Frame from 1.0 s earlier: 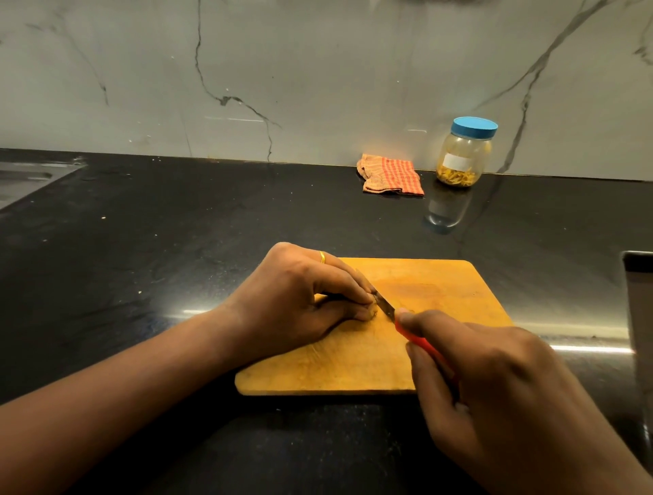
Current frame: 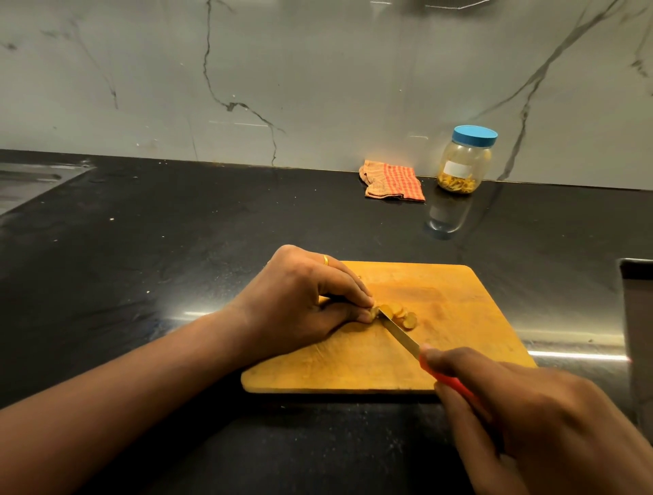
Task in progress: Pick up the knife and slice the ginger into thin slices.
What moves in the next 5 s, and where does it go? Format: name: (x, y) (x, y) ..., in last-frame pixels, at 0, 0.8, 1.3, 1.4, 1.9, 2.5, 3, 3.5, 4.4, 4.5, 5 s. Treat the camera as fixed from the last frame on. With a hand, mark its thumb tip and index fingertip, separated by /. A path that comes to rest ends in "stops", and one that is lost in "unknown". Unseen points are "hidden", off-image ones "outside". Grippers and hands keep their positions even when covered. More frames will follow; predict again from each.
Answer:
red-handled knife: (410, 338) (428, 348) (399, 334) (402, 342) (396, 344) (424, 349) (420, 345) (407, 341) (393, 345) (398, 353) (428, 341)

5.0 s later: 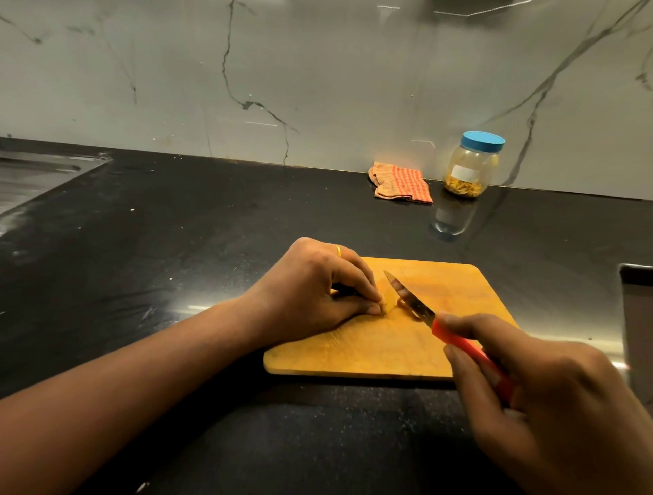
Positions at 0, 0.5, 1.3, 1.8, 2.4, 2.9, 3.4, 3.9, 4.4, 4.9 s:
red-handled knife: (441, 329) (432, 343) (441, 347) (433, 345) (430, 344) (404, 331) (403, 336) (447, 352) (430, 350) (401, 328)
right hand: (443, 382)/(419, 348) (434, 403)/(412, 364) (444, 404)/(422, 363) (434, 391)/(414, 359) (437, 404)/(415, 358) (403, 399)/(391, 345) (403, 396)/(389, 345) (451, 409)/(424, 374) (434, 414)/(410, 367) (404, 393)/(392, 345)

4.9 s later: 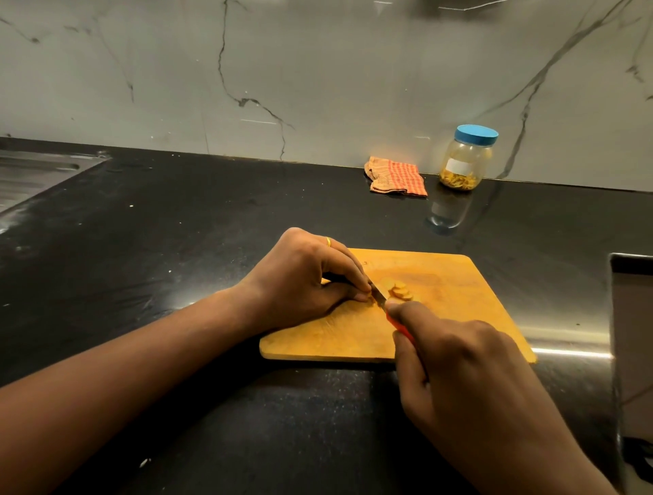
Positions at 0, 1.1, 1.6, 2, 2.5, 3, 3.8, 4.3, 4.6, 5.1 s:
red-handled knife: (392, 314) (418, 311) (408, 325) (407, 326) (383, 318) (394, 320) (398, 321) (380, 314) (383, 323) (408, 340)
piece of ginger: (368, 296) (364, 294) (365, 294) (363, 294) (363, 295) (363, 295) (360, 294) (360, 295) (359, 295) (354, 299)
left hand: (364, 290)/(370, 286) (359, 289)/(365, 286) (359, 290)/(366, 283) (358, 290)/(366, 285) (359, 289)/(366, 285) (358, 291)/(363, 285) (354, 287)/(362, 284) (354, 289)/(362, 285) (356, 288)/(365, 287) (347, 290)/(358, 287)
right hand: (395, 376)/(383, 330) (413, 360)/(398, 328) (404, 381)/(391, 345) (403, 389)/(391, 345) (378, 363)/(368, 324) (392, 346)/(377, 318) (397, 369)/(380, 338) (380, 368)/(372, 330) (384, 384)/(372, 330) (413, 396)/(393, 363)

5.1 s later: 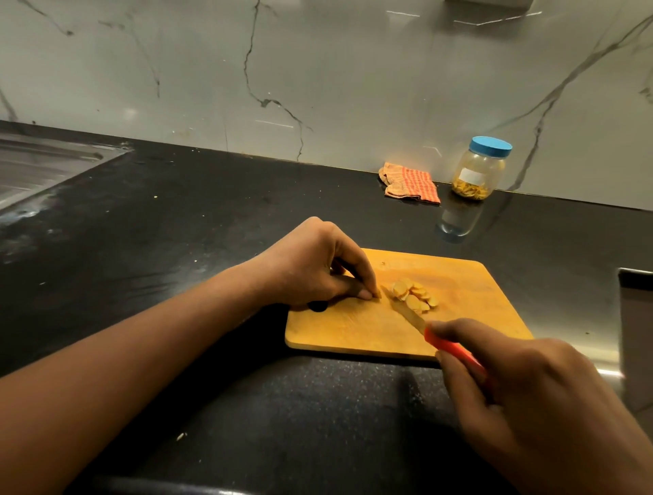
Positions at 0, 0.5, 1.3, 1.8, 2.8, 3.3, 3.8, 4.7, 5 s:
red-handled knife: (432, 336) (431, 322) (418, 338) (404, 329) (424, 341) (429, 336) (445, 319) (472, 291) (453, 258)
piece of ginger: (375, 296) (375, 295) (378, 298) (377, 299) (369, 298) (356, 300) hidden hidden hidden
left hand: (369, 287)/(379, 285) (370, 289)/(376, 279) (376, 295)/(383, 291) (377, 295)/(383, 291) (363, 291)/(370, 285) (357, 283)/(367, 280) unknown
right hand: (435, 389)/(416, 357) (429, 377)/(407, 343) (414, 397)/(398, 353) (407, 407)/(397, 335) (430, 381)/(410, 351) (439, 383)/(414, 347) unknown

